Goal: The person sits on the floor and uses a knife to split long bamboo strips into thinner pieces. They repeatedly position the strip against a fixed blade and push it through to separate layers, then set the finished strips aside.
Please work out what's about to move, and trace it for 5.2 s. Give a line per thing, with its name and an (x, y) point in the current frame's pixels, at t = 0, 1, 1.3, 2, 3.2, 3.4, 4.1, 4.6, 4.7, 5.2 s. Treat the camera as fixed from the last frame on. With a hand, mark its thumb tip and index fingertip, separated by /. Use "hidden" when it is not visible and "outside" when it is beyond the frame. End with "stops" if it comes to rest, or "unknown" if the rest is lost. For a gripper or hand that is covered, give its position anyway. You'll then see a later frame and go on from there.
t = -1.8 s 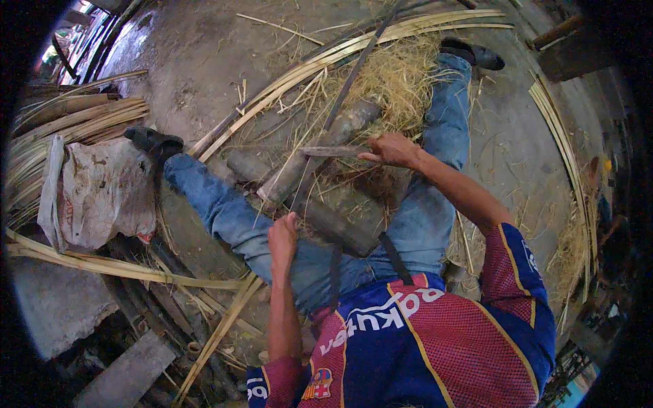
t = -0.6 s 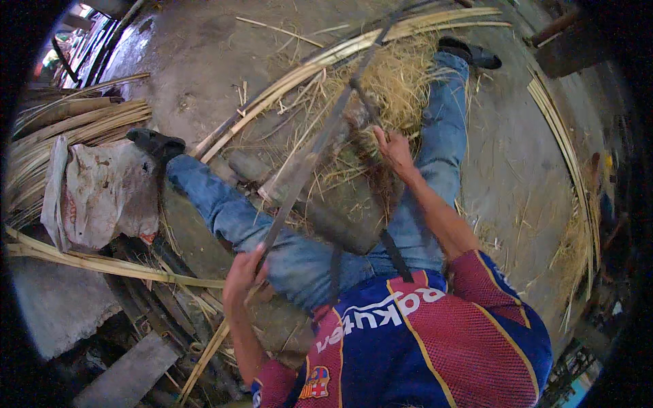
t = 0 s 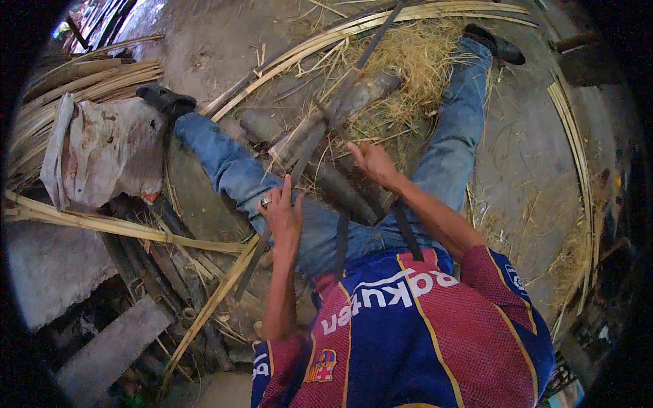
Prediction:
knife with wooden handle: (338, 129) (409, 73) (303, 189) (342, 118) (324, 174) (355, 124) (343, 144) (360, 104) (356, 111) (394, 98)
long bamboo strip: (306, 156) (312, 152) (301, 158) (306, 151) (314, 161) (316, 163) (307, 165) (308, 173) (308, 175) (314, 160)
left hand: (296, 197)/(285, 179) (294, 193)/(291, 182) (291, 188)/(285, 190) (292, 189)/(289, 190) (282, 231)/(275, 219) (281, 231)/(275, 218) (275, 249)/(268, 234) (243, 293)/(234, 285) (243, 272)/(229, 262) (303, 192)/(295, 182)
right hand: (348, 148)/(362, 160) (403, 88)/(414, 104) (329, 190)/(347, 187) (356, 138)/(379, 147) (349, 178)/(364, 180) (361, 147)/(378, 159) (359, 156)/(375, 162) (374, 122)/(393, 124) (369, 133)/(386, 133) (365, 122)/(368, 119)

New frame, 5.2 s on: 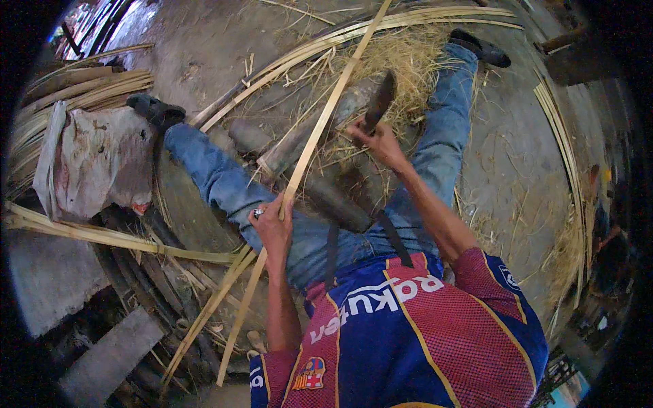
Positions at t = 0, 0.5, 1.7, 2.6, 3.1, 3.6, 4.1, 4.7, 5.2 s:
knife with wooden handle: (377, 106) (378, 114) (339, 131) (378, 98) (331, 135) (334, 128) (354, 101) (336, 136) (326, 151)
long bamboo strip: (300, 171) (292, 183) (300, 175) (293, 186) (287, 192) (284, 192) (298, 187) (308, 181) (292, 196)
left hand: (291, 203)/(282, 193) (291, 201)/(281, 192) (295, 192)/(288, 188) (253, 273)/(250, 266) (267, 259)/(263, 263) (261, 273)/(260, 273) (296, 205)/(288, 193) (302, 196)/(297, 192) (261, 250)/(261, 246)
right hand: (349, 131)/(352, 128) (362, 131)/(364, 130) (342, 169)/(358, 173) (376, 116)/(384, 124) (335, 162)/(347, 167) (358, 118)/(371, 126) (367, 123)/(377, 134) (349, 159)/(364, 162) (351, 151)/(367, 155)

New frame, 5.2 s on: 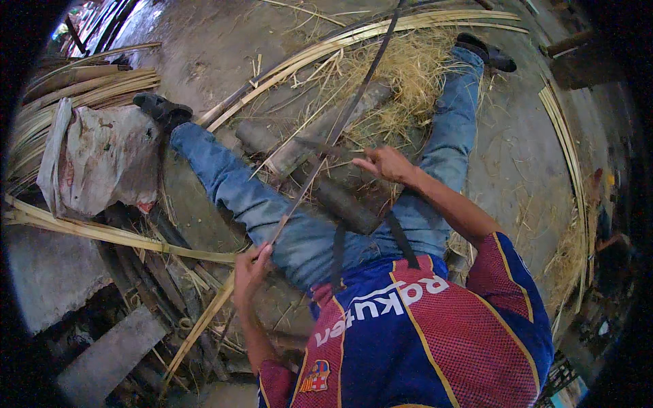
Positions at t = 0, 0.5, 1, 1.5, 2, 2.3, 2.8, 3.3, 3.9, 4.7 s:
knife with wooden handle: (335, 152) (338, 137) (303, 212) (306, 219) (311, 198) (330, 150) (336, 129) (392, 72) (354, 123) (336, 140)
long bamboo strip: (300, 196) (297, 199) (278, 209) (279, 213) (282, 206) (283, 204) (286, 202) (287, 202) (298, 170) (297, 174)
left hand: (268, 249)/(267, 245) (258, 271)/(258, 269) (271, 243)/(266, 250) (274, 239)/(270, 244) (271, 243)/(265, 248) (269, 260)/(264, 260) (272, 266)/(268, 268) (268, 279)/(264, 279) (298, 180)/(290, 189) (298, 182)/(290, 193)
right hand: (359, 153)/(375, 157) (365, 137)/(379, 143) (325, 212)/(342, 210) (329, 210)/(346, 207) (334, 190)/(352, 189) (352, 156)/(372, 158) (354, 139)/(379, 144) (389, 92)/(406, 105) (367, 141)/(376, 153) (351, 149)/(366, 163)

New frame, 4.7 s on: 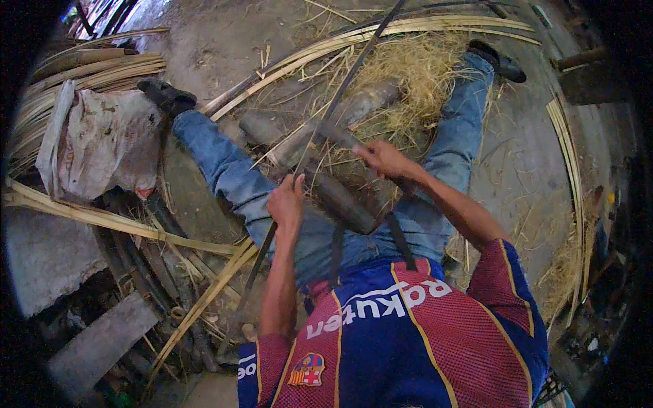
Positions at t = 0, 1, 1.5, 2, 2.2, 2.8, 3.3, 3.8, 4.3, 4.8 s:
knife with wooden handle: (342, 138) (333, 166) (381, 84) (367, 109) (358, 133) (322, 176) (348, 134) (413, 76) (412, 94) (429, 102)
long bamboo strip: (300, 169) (303, 170) (296, 198) (297, 194) (310, 176) (315, 171) (298, 191) (277, 213) (282, 201) (252, 170)
left hand: (301, 178)/(292, 188) (304, 178)/(293, 187) (244, 290)/(240, 284) (289, 207)/(273, 190) (313, 181)/(303, 172) (310, 176)/(304, 170) (290, 213)/(286, 205) (246, 271)/(243, 262) (268, 220)/(265, 234) (207, 260)/(205, 276)
right hand: (357, 148)/(370, 163) (351, 170)/(363, 182) (395, 113)/(405, 99) (374, 132)/(389, 134) (363, 147)/(377, 152) (347, 176)/(363, 182) (371, 138)/(386, 145) (413, 93)/(419, 108) (404, 115)/(396, 132) (422, 122)/(409, 138)

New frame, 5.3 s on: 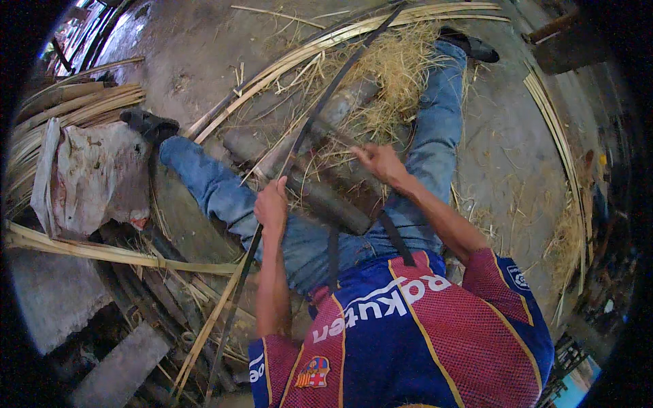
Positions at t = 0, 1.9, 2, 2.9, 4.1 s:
knife with wooden handle: (339, 136) (351, 93) (369, 82) (319, 177) (386, 82)
long bamboo strip: (283, 175) (293, 177) (294, 176) (288, 189) (274, 226)
left hand: (282, 177)/(277, 188) (283, 198)/(279, 211) (283, 198)/(278, 212) (287, 203)/(278, 195) (250, 282)/(243, 275)
right hand: (354, 152)/(368, 160) (379, 87)/(390, 93) (383, 85)/(391, 90) (338, 181)/(353, 183) (390, 100)/(396, 109)

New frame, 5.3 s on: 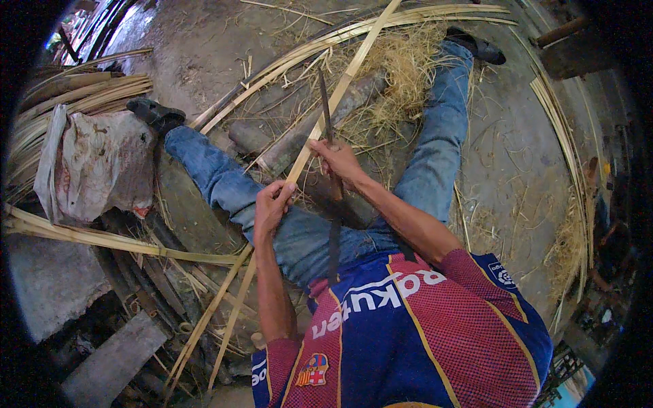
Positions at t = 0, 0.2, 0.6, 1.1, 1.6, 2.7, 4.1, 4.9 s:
knife with wooden handle: (328, 120) (329, 120) (344, 121) (338, 141) (368, 138) (369, 153) (360, 80) (390, 111)
long bamboo strip: (298, 168) (300, 169) (295, 171) (293, 171) (313, 154) (288, 94) (307, 149) (287, 156)
left hand: (293, 185)/(295, 190) (294, 186)/(294, 190) (293, 185)/(292, 189) (291, 184)/(293, 189) (318, 148)/(316, 149) (280, 88)/(286, 99) (302, 151)/(306, 169) (289, 153)/(286, 167)
right hand: (312, 146)/(315, 153) (315, 147)/(319, 151) (325, 145)/(323, 150) (323, 170)/(325, 175) (354, 175)/(360, 178) (355, 182)/(355, 186) (342, 89)/(339, 101) (388, 117)/(397, 126)

